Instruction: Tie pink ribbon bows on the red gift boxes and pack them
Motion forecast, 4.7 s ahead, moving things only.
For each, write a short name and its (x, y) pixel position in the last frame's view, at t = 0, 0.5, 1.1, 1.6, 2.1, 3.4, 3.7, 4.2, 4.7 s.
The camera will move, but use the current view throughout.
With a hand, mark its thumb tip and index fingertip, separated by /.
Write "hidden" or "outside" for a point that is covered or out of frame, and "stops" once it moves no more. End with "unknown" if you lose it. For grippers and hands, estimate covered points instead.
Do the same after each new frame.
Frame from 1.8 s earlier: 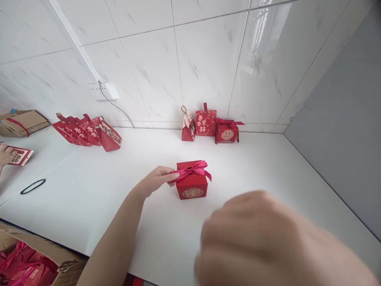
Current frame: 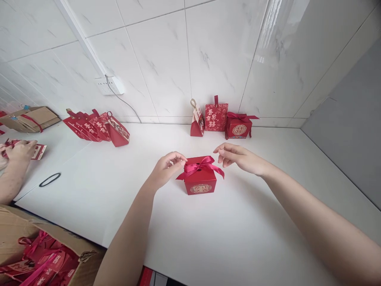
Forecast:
left hand: (185, 161)/(186, 163) (191, 167)/(185, 174) (190, 162)/(182, 171) (189, 162)/(182, 171) (189, 163)/(181, 171) (182, 166)/(183, 164) (194, 167)/(196, 167) (193, 171)/(195, 172) (192, 172)/(197, 173)
right hand: (218, 151)/(215, 156) (210, 161)/(214, 164) (208, 158)/(215, 164) (209, 156)/(220, 162) (210, 154)/(222, 161) (201, 170)/(199, 175) (200, 174)/(199, 179) (199, 178)/(195, 182) (201, 178)/(196, 183)

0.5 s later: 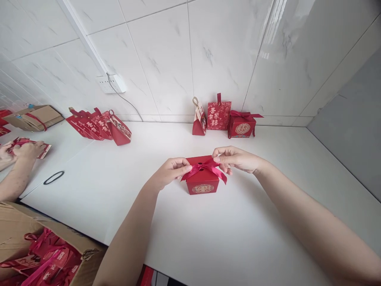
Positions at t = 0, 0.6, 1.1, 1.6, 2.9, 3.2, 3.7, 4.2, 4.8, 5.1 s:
left hand: (193, 167)/(187, 174) (192, 162)/(184, 171) (191, 162)/(184, 170) (191, 162)/(183, 171) (184, 166)/(185, 164) (196, 167)/(198, 167) (195, 171)/(197, 172) (194, 172)/(199, 172) (194, 173)/(199, 176) (196, 175)/(201, 177)
right hand: (213, 161)/(217, 164) (210, 158)/(218, 164) (211, 156)/(223, 162) (212, 154)/(225, 161) (203, 170)/(202, 175) (202, 174)/(201, 179) (201, 178)/(197, 182) (203, 178)/(199, 183) (202, 185)/(197, 192) (201, 192)/(195, 196)

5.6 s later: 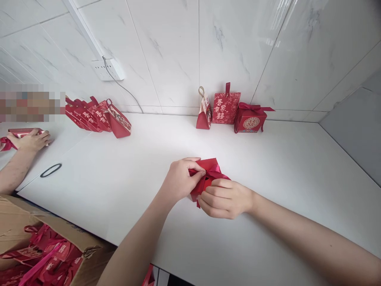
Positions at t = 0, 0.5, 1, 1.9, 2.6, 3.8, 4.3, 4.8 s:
red gift box with pink ribbon bow: (205, 178) (207, 179) (208, 179) (205, 180) (206, 180) (208, 182) (208, 181) (214, 173)
left hand: (203, 172)/(208, 175) (204, 168)/(205, 173) (201, 174)/(203, 175) (197, 164)/(197, 164) (195, 171)/(195, 173) (206, 175)/(200, 182) (203, 165)/(196, 176) (203, 160)/(199, 170)
right hand: (203, 201)/(199, 203) (225, 154)/(229, 163) (223, 177)/(235, 185) (236, 167)/(241, 174) (217, 170)/(219, 170) (222, 175)/(219, 179) (215, 166)/(225, 174) (222, 159)/(230, 166)

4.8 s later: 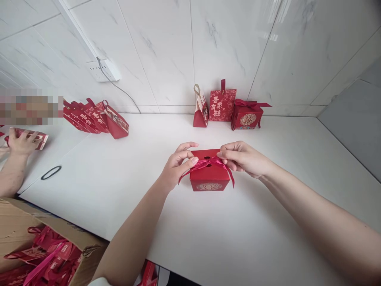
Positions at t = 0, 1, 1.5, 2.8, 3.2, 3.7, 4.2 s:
red gift box with pink ribbon bow: (209, 171) (204, 178) (209, 178) (207, 169) (208, 173) stops
left hand: (198, 158)/(194, 168) (199, 156)/(198, 169) (204, 165)/(199, 177) (191, 152)/(196, 161) (198, 159)/(195, 166) (200, 154)/(197, 148) (192, 155)/(189, 169)
right hand: (217, 156)/(225, 163) (220, 163)/(229, 172) (217, 161)/(230, 171) (218, 152)/(227, 164) (217, 151)/(222, 160) (215, 150)/(218, 147) (217, 149)/(216, 146)

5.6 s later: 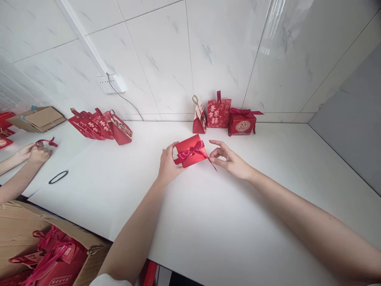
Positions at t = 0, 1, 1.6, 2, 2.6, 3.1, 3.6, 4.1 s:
red gift box with pink ribbon bow: hidden (189, 150) (191, 150) (188, 148) (193, 158) (196, 153) (196, 166) (204, 183)
right hand: (212, 157)/(210, 142) (198, 171)/(188, 174) (210, 175)/(213, 181) (209, 167)/(203, 157) (220, 164)/(221, 147) (207, 163)/(208, 147) unknown

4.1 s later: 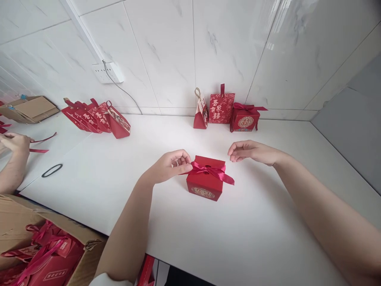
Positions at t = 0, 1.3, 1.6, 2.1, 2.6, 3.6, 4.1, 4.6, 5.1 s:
red gift box with pink ribbon bow: (206, 179) (206, 183) (206, 182) (207, 182) (208, 183) (208, 175) (202, 190) (204, 187) (210, 180)
left hand: (192, 165)/(189, 166) (195, 173)/(190, 179) (196, 170)/(187, 177) (194, 172)/(185, 176) (196, 174)/(186, 182) (193, 167)/(184, 174) (194, 169)/(186, 177) (193, 174)/(182, 180) (197, 172)/(189, 179)
right hand: (232, 157)/(229, 160) (219, 169)/(223, 178) (218, 167)/(230, 174) (221, 170)/(229, 177) (218, 171)/(224, 177) (219, 163)/(227, 171) (220, 180)/(215, 181) (217, 175)/(222, 184) (217, 172)/(226, 178)

